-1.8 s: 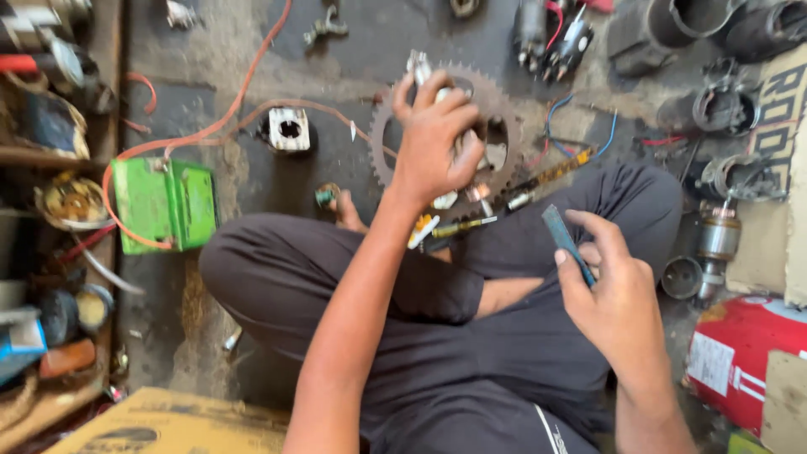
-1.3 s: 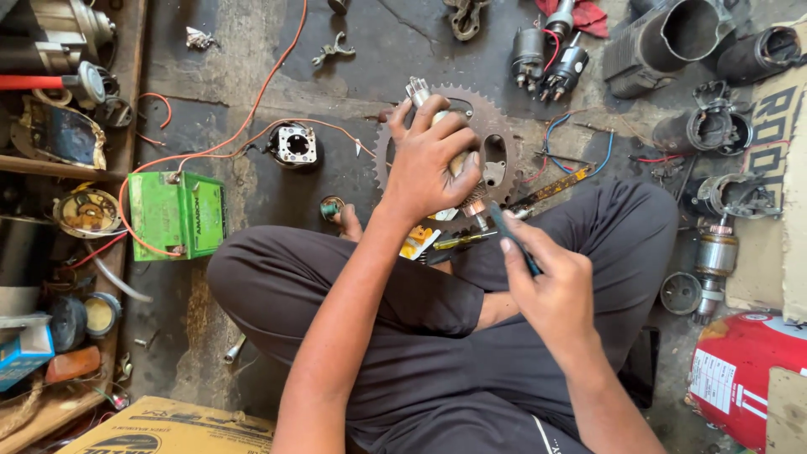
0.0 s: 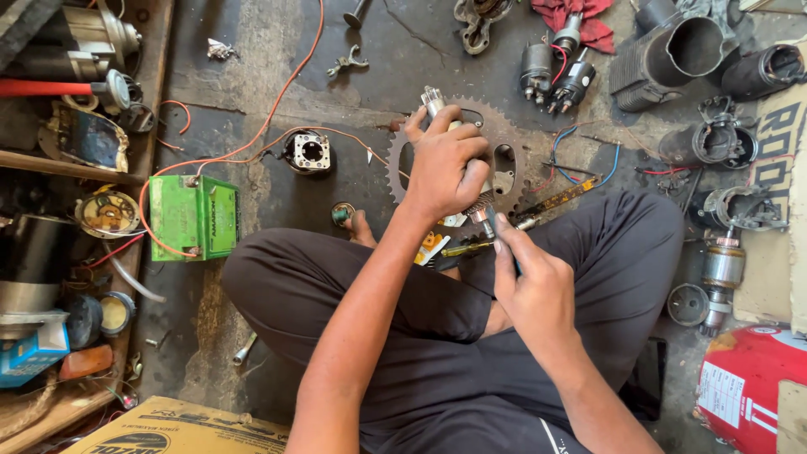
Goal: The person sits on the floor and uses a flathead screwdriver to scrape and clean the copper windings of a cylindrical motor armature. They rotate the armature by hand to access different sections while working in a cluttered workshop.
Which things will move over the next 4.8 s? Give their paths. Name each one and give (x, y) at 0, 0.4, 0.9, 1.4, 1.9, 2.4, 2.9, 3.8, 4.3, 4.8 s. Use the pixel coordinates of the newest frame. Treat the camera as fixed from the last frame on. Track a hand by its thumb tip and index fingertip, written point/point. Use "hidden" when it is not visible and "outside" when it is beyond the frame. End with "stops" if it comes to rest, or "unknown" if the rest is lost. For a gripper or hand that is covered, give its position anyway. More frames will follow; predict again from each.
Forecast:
flat blue metal scraping blade: (504, 243) (503, 241) (502, 244) (501, 246) (504, 243) (505, 243) (505, 240) (508, 243) (516, 241) (544, 248)
right hand: (500, 242)/(499, 220) (500, 241)/(500, 219) (498, 247)/(499, 225) (497, 246)/(500, 227) (495, 248)/(501, 226) (497, 235)/(502, 221) (496, 232)/(501, 216) (500, 239)/(502, 222) (509, 240)/(515, 227) (537, 255)/(543, 222)

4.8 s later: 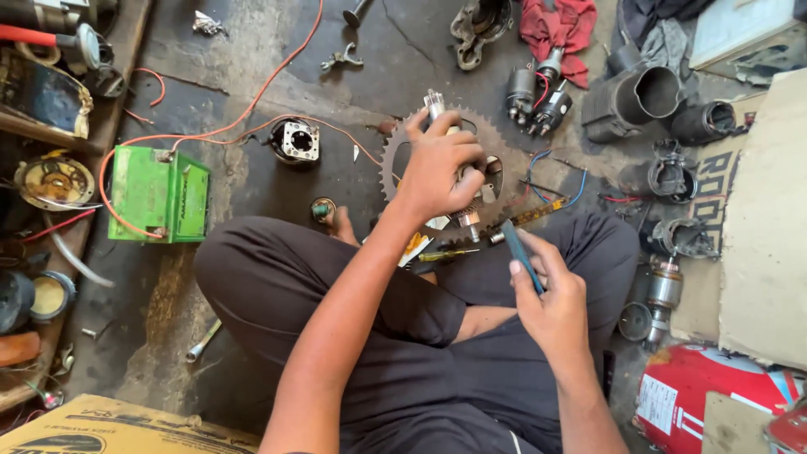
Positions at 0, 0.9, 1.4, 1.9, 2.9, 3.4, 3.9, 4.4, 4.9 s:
flat blue metal scraping blade: (523, 257) (496, 245) (495, 249) (493, 249) (492, 254) (492, 249) (493, 257) (524, 270) (500, 257)
right hand: (516, 264)/(524, 233) (488, 246)/(490, 226) (487, 250)/(489, 228) (488, 250)/(489, 227) (485, 253)/(490, 233) (483, 253)/(490, 233) (485, 259)/(492, 233) (515, 271)/(527, 241) (489, 259)/(496, 230)

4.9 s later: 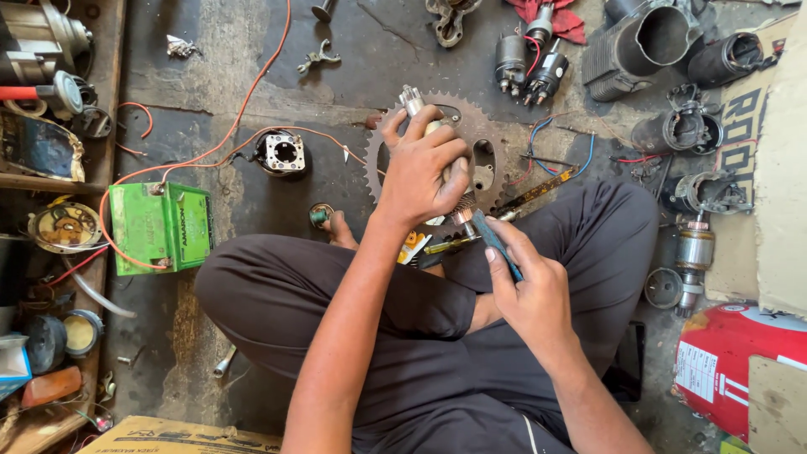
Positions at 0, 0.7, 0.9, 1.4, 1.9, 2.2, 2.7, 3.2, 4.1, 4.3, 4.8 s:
right hand: (488, 250)/(492, 219) (485, 245)/(484, 218) (486, 247)/(486, 219) (489, 243)/(490, 218) (502, 261)/(517, 226) (489, 259)/(497, 225) (489, 256)/(493, 229) (487, 258)/(489, 237) stops

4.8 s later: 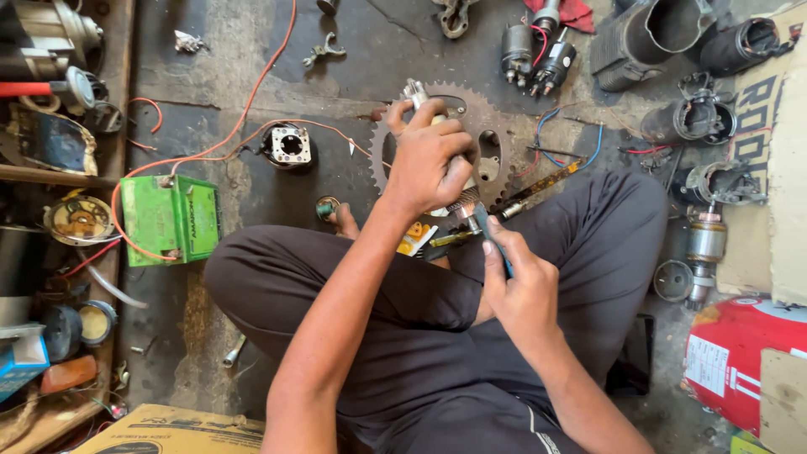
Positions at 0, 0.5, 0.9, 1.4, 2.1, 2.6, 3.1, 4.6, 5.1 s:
right hand: (488, 245)/(491, 225) (487, 244)/(491, 222) (486, 246)/(488, 224) (490, 241)/(492, 215) (493, 251)/(495, 219) (493, 247)/(490, 221) (489, 237)/(491, 213) stops

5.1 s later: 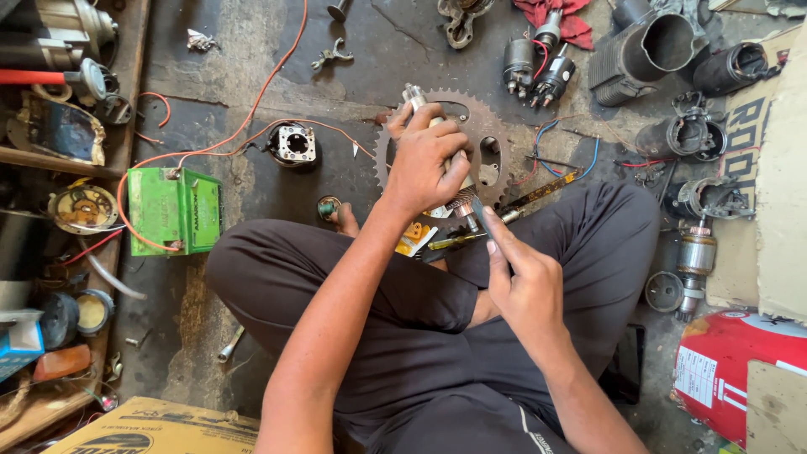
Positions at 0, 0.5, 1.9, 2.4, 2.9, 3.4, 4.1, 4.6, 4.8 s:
flat blue metal scraping blade: (492, 236) (495, 239) (492, 242) (521, 292) (541, 242) (511, 229) stops
left hand: (464, 158)/(466, 153) (464, 159)/(462, 155) (466, 163)/(467, 158) (470, 169)/(470, 160) (465, 173)/(469, 163) (471, 175)/(471, 165) (475, 171)/(473, 162) (481, 170)/(477, 159) (483, 171)/(477, 159)
right hand: (493, 244)/(488, 210) (495, 243)/(491, 211) (490, 254)/(492, 219) (518, 297)/(518, 264) (537, 248)/(542, 223) (513, 235)/(512, 214) (509, 237)/(504, 204) (515, 239)/(494, 210) (509, 233)/(494, 208)

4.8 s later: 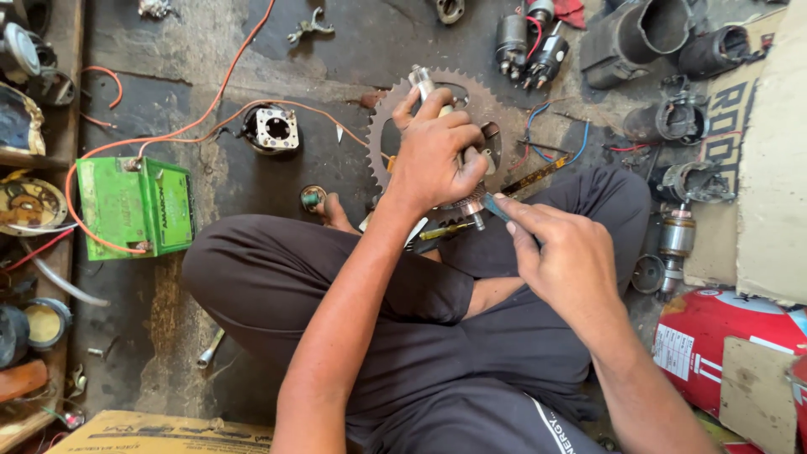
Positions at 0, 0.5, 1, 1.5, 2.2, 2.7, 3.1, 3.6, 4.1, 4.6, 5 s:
flat blue metal scraping blade: (514, 223) (511, 232) (511, 225) (514, 224) (521, 239) (508, 238) (503, 237) (506, 223) (500, 227) (555, 221) (560, 243)
right hand: (513, 225)/(497, 199) (513, 237)/(499, 205) (510, 228)/(501, 198) (510, 228)/(503, 199) (514, 242)/(519, 213) (502, 245)/(500, 214) (500, 243)/(496, 213) (502, 230)/(496, 209) (496, 228)/(491, 202) (577, 236)/(549, 200) (549, 254)/(550, 235)

